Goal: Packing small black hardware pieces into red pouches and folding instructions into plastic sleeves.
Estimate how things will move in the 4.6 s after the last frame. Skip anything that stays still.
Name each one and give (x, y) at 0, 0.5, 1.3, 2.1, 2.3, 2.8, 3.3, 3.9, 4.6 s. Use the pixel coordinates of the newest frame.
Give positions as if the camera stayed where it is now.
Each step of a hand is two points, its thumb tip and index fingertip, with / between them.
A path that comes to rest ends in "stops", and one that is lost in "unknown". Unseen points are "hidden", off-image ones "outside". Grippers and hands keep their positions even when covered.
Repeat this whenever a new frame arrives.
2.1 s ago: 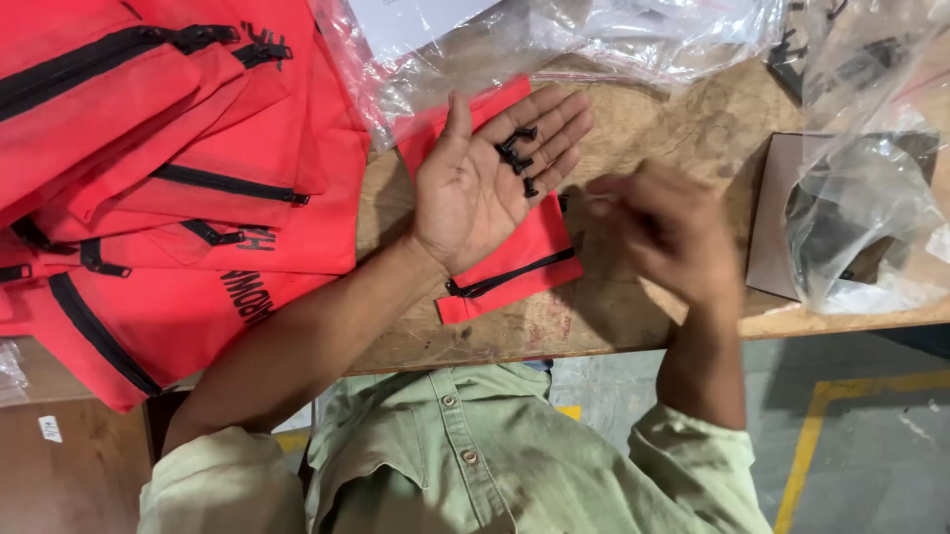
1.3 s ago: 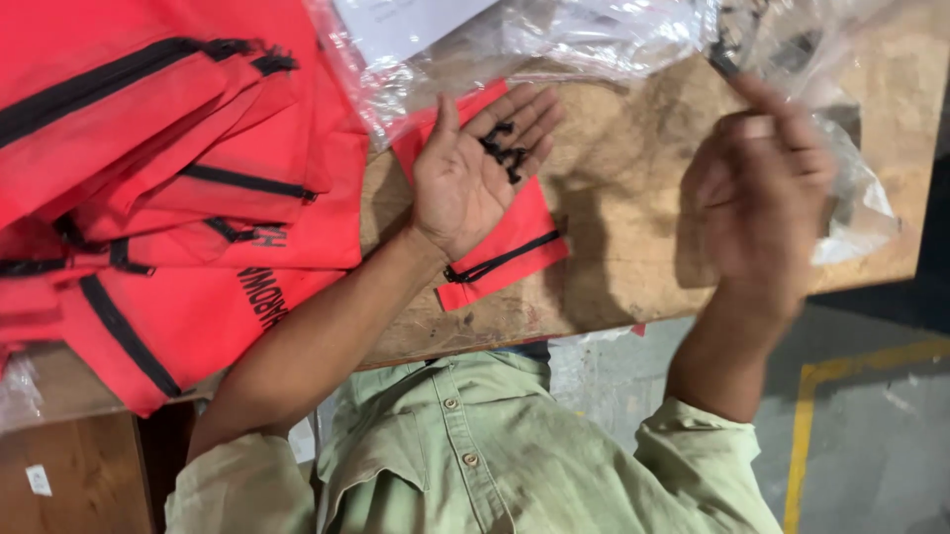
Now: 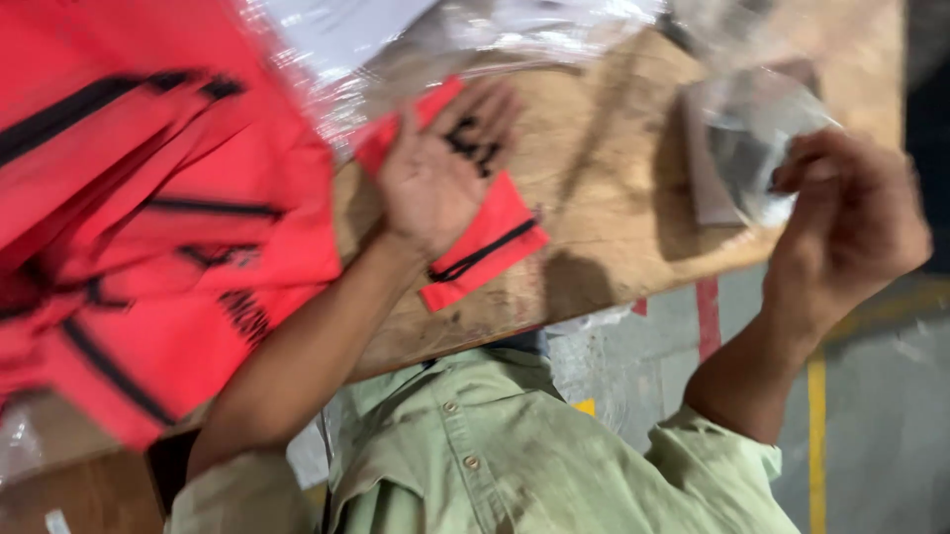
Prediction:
bunch of small black screws: (471, 144) (433, 141) (426, 139) (440, 143) (434, 140) (443, 153) (448, 144) (448, 153) (489, 146)
left hand: (398, 100)/(490, 82) (358, 105)/(452, 79) (364, 110)/(449, 81) (371, 112)/(465, 90) (372, 112)/(464, 88) (388, 118)/(477, 100) (393, 118)/(479, 100) (399, 117)/(488, 103) (400, 129)/(468, 99)
right hand: (829, 163)/(809, 149) (485, 164)/(457, 136) (457, 190)/(446, 169) (465, 170)/(456, 139) (504, 152)/(502, 145) (463, 165)/(452, 139) (548, 102)/(541, 130) (568, 103)/(540, 130) (499, 152)/(490, 140)

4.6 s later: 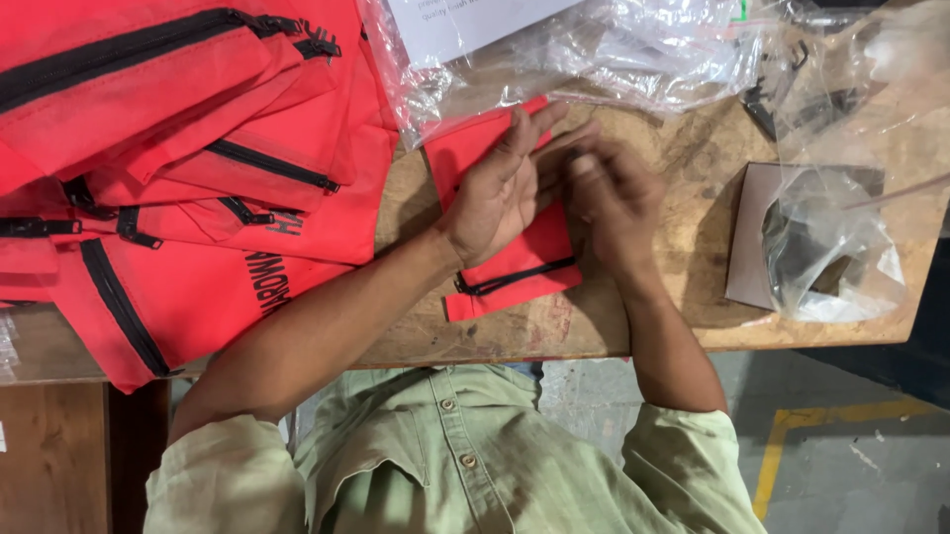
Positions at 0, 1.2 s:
bunch of small black screws: (573, 157) (570, 254)
left hand: (504, 120)/(567, 106) (595, 259)/(609, 238)
right hand: (582, 166)/(575, 152) (673, 228)/(621, 232)

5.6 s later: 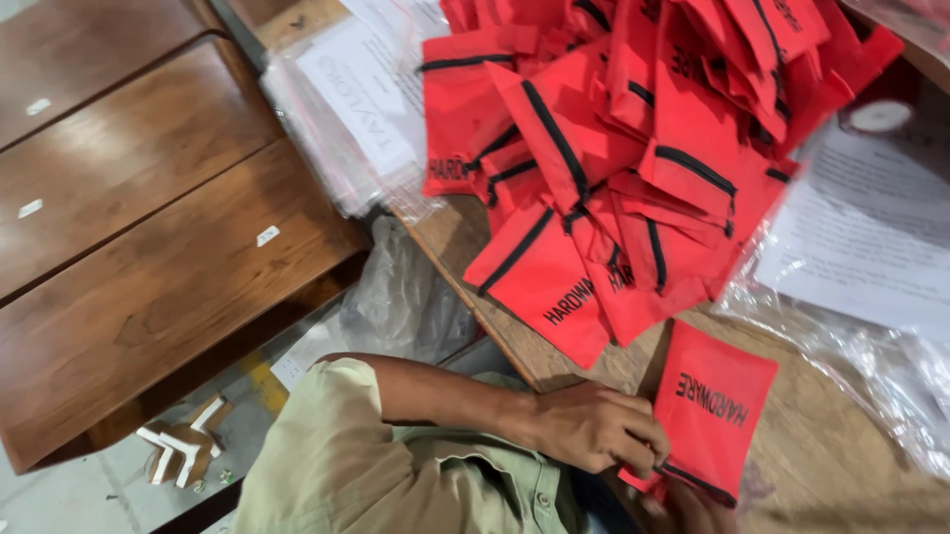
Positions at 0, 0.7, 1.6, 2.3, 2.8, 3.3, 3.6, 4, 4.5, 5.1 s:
red zippered hardware pouch: (707, 408) (692, 429) hidden outside stops
large clear plastic bag of instruction sheets: (861, 260) (861, 260) (861, 260) (861, 260) (861, 260) (916, 285) (904, 273) (908, 272) (924, 263) (922, 270)
left hand: (621, 467)/(640, 470) (620, 458)/(627, 462) (654, 492)/(675, 470) (712, 533)/outside outside outside outside stops
right hand: (664, 499)/(669, 491) (708, 522)/(718, 516) outside outside (820, 395)/(830, 341) (818, 328)/(814, 277) (811, 325)/(805, 280) (788, 315)/(776, 265) (787, 299)/(785, 267) (808, 307)/(798, 260)

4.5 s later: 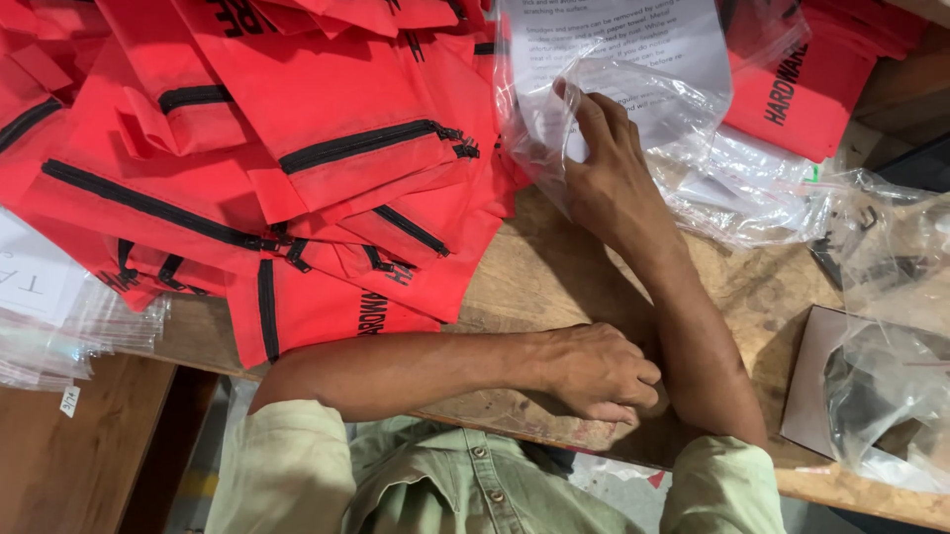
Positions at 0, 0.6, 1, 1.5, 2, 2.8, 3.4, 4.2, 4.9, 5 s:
white instruction sheet: (616, 56) (616, 56) (616, 56) (616, 56) (616, 56) (616, 56) (612, 65) (576, 37) (607, 37) (595, 89)
large clear plastic bag of instruction sheets: (612, 92) (616, 96) (621, 98) (630, 86) (631, 82) (616, 88) (608, 91) (579, 64) (607, 55) (591, 93)
left hand: (624, 423)/(639, 402) (627, 423)/(638, 403) (628, 424)/(637, 403) (656, 285)/(649, 273) (616, 234)/(613, 198) (582, 170)/(593, 149) (577, 160)/(590, 166) (576, 159)/(568, 151) (587, 175)/(586, 181) (586, 185)/(580, 178)
right hand: (554, 168)/(531, 142) (576, 161)/(537, 128) (581, 153)/(564, 124) (604, 140)/(616, 130) (613, 160)/(612, 130) (598, 167)/(593, 152) (605, 166)/(593, 152) (610, 144)/(608, 141) (589, 180)/(597, 180) (594, 224)/(592, 217)

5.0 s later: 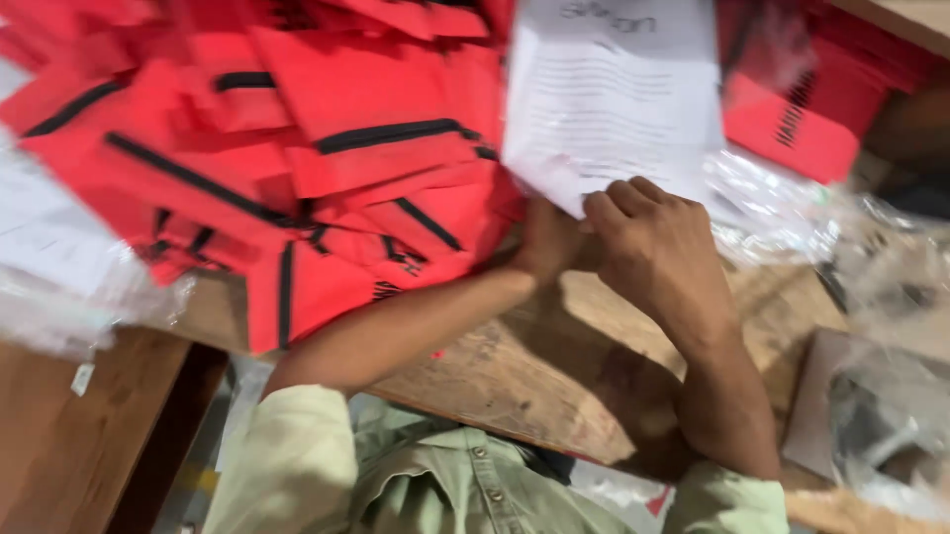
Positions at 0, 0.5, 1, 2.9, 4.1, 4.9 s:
white instruction sheet: (616, 96) (807, 278) (728, 199) (656, 228) (658, 258) (652, 256)
large clear plastic bag of instruction sheets: (612, 111) (610, 72) (623, 136) stops
left hand: (602, 199)/(597, 192) (585, 160)/(589, 162) (619, 240)/(626, 210) (613, 239)/(605, 152) (601, 220)/(609, 201) (601, 225)/(615, 201)
right hand: (608, 226)/(607, 218) outside/(839, 521) (723, 243)/(730, 242) (710, 214)/(703, 175) (627, 360)/(638, 304) (618, 361)/(620, 306)

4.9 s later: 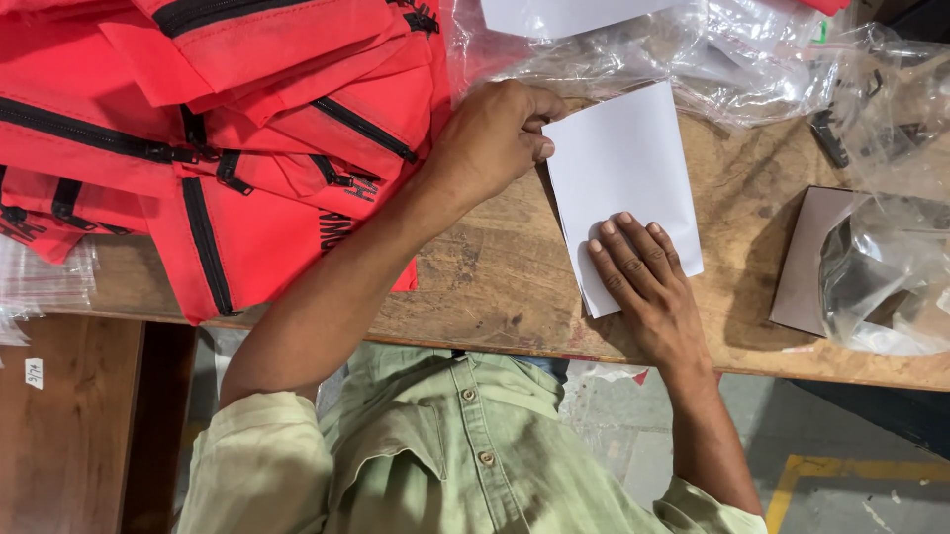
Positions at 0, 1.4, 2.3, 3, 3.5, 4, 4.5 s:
white instruction sheet: (623, 196) (616, 214) (601, 241) (576, 196) (578, 178) (587, 159) (586, 153)
left hand: (554, 149)/(567, 113) (537, 130)/(549, 126) (533, 164)/(537, 146) (510, 88)/(520, 53) (602, 141)/(611, 99) (610, 139)/(622, 94) (605, 128)/(616, 85)
right hand: (593, 300)/(588, 243) (580, 398)/(589, 320) (598, 228)/(641, 158) (609, 164)/(623, 112) (620, 124)/(632, 88) (668, 75)/(677, 49) unknown

